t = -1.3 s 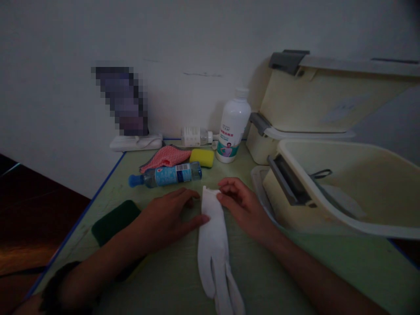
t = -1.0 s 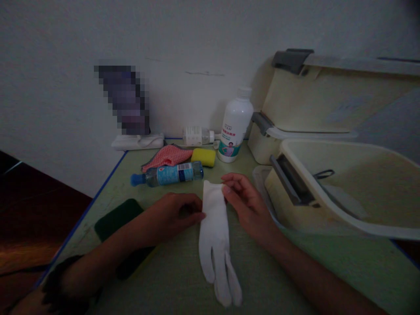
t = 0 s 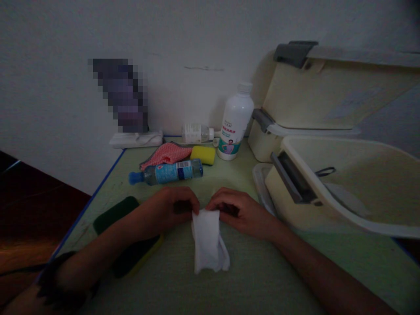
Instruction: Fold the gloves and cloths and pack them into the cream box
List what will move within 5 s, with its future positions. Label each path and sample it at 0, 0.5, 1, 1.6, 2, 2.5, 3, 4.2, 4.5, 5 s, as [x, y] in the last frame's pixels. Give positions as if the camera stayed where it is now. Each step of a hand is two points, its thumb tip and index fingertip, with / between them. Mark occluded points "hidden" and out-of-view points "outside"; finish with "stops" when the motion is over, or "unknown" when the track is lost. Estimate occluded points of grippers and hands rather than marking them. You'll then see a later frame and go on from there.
white fabric glove: [208, 239] [214, 235] [215, 238] [214, 234] [215, 229] [213, 219] [209, 215] [206, 219] [207, 210] [366, 204]
left hand: [195, 214]/[196, 217] [192, 218]/[204, 230] [200, 224]/[202, 230] [204, 233]/[198, 208] [208, 254]/[211, 245] [205, 217]/[201, 219] [204, 212]/[202, 214] [202, 222]/[193, 206] [205, 212]/[198, 198] [304, 135]/[283, 151]
right hand: [217, 215]/[205, 217] [221, 207]/[203, 208] [217, 218]/[210, 213] [225, 228]/[225, 225] [230, 242]/[232, 247] [228, 224]/[227, 233] [220, 225]/[223, 238] [211, 216]/[210, 204] [208, 212]/[208, 199] [386, 199]/[344, 180]

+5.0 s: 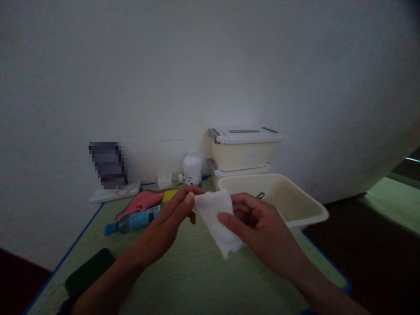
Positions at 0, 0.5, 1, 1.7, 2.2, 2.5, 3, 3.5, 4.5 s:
white fabric glove: [218, 220] [264, 195] [236, 208] [205, 208] [204, 212] [205, 216] [204, 214] [200, 209] [205, 213]
open cream plastic box: [279, 201] [258, 214] [202, 241] [187, 242] [189, 243] [188, 244] [188, 244] [187, 243] [186, 249]
left hand: [194, 194]/[202, 197] [230, 197]/[223, 193] [160, 225]/[150, 210] [138, 238]/[127, 227] [139, 241]/[126, 228] [139, 244]/[125, 228] [138, 238]/[126, 228] [139, 238]/[127, 227] [140, 241]/[128, 229]
right hand: [218, 217]/[216, 210] [269, 192]/[265, 188] [237, 204]/[231, 197] [211, 205]/[205, 186] [210, 209]/[203, 193] [215, 217]/[207, 204] [211, 212]/[205, 198] [209, 201]/[204, 193] [209, 219]/[210, 220]

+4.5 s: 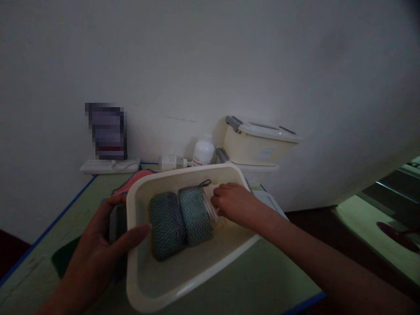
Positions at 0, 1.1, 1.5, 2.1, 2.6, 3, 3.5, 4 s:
white fabric glove: [211, 201] [216, 213] [218, 212] [222, 211] [220, 214] [217, 213] [273, 206] [273, 206]
open cream plastic box: [188, 234] [189, 238] [190, 239] [194, 240] [194, 240] [189, 240] [236, 216] [264, 207]
left hand: [151, 219]/[132, 205] [151, 225]/[134, 205] [149, 222]/[134, 204] [152, 223]/[134, 205] [152, 224]/[135, 205] [151, 220]/[134, 202] [202, 190]/[190, 178] [245, 184]/[233, 180]
right hand: [216, 207]/[215, 208] [217, 202]/[211, 202] [220, 197]/[214, 198] [223, 191]/[220, 190] [221, 194]/[217, 195] [218, 201]/[215, 203] [256, 183]/[256, 186] [274, 187]/[274, 191]

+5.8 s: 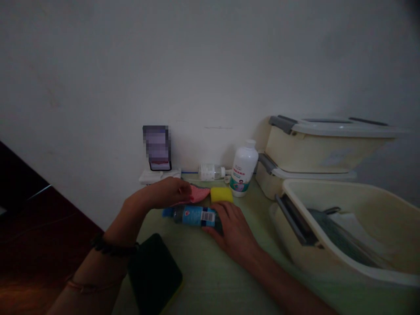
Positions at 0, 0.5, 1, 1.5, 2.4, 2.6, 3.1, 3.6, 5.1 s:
clear bottle with blue cap and label: [194, 216] [207, 218] [210, 222] [219, 226] [228, 237] [235, 253] [223, 243] [226, 236] [240, 234]
pink cloth: [193, 193] [214, 192] stops
left hand: [192, 198]/[189, 203] [184, 218]/[197, 203] [184, 219]/[190, 213] [215, 184]/[207, 196] [223, 186]/[212, 197] [222, 185]/[212, 199] [223, 187]/[213, 201] [225, 185]/[216, 193] [262, 190]/[248, 209]
right hand: [207, 227]/[210, 208] [217, 236]/[222, 214] [224, 239]/[223, 218] [219, 254]/[215, 225] [225, 267]/[219, 246] [244, 277]/[214, 256] [214, 278]/[214, 255] [220, 271]/[219, 245] [222, 251]/[226, 218]

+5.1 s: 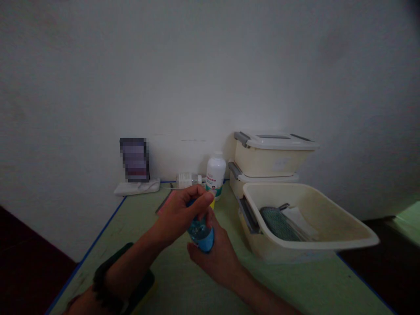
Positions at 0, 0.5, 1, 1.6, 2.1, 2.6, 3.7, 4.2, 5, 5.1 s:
open cream plastic box: [302, 224] [302, 224] [302, 224] [273, 225] [208, 236] [205, 238] [205, 232] [205, 233] [228, 221] [248, 220]
clear bottle with blue cap and label: [201, 231] [193, 233] [253, 203] [275, 192] [211, 201] [211, 218] [195, 222] [196, 219] [273, 212] [273, 212]
left hand: [214, 194]/[206, 209] [186, 181]/[188, 199] [237, 200]/[233, 195] [228, 206]/[226, 194] [144, 216]/[157, 201] [148, 218]/[157, 204] [149, 220]/[154, 207] [148, 222]/[154, 207] unknown
right hand: [190, 250]/[194, 221] [181, 256]/[182, 232] [242, 198]/[241, 191] [268, 187]/[269, 188] [189, 205]/[199, 188] [201, 229]/[203, 212] [190, 232]/[190, 213] [201, 215]/[203, 210] [277, 191]/[268, 189] [291, 190]/[281, 187]

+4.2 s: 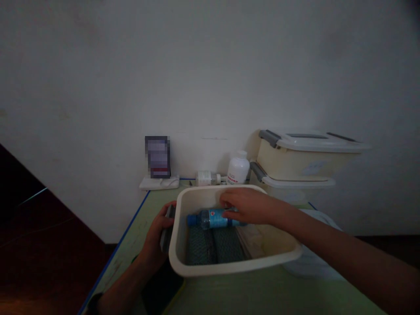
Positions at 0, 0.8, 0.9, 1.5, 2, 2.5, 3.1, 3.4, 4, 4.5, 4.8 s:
open cream plastic box: [230, 234] [260, 226] [288, 229] [326, 233] [330, 234] [325, 233] stops
clear bottle with blue cap and label: [217, 218] [305, 219] stops
green and yellow scouring sponge: [161, 287] [161, 287] [161, 287] [161, 287] [161, 287] [161, 287] [166, 284] [188, 264] [210, 231] [212, 238] [214, 235]
right hand: [225, 215]/[226, 210] [316, 198]/[303, 194] [334, 198]/[319, 193] [364, 201]/[348, 200] [362, 202]/[352, 201] [325, 205]/[317, 204] [219, 244]/[213, 244] [217, 250]/[213, 238] [217, 250]/[223, 217] [221, 259]/[220, 228] [219, 255]/[223, 225]

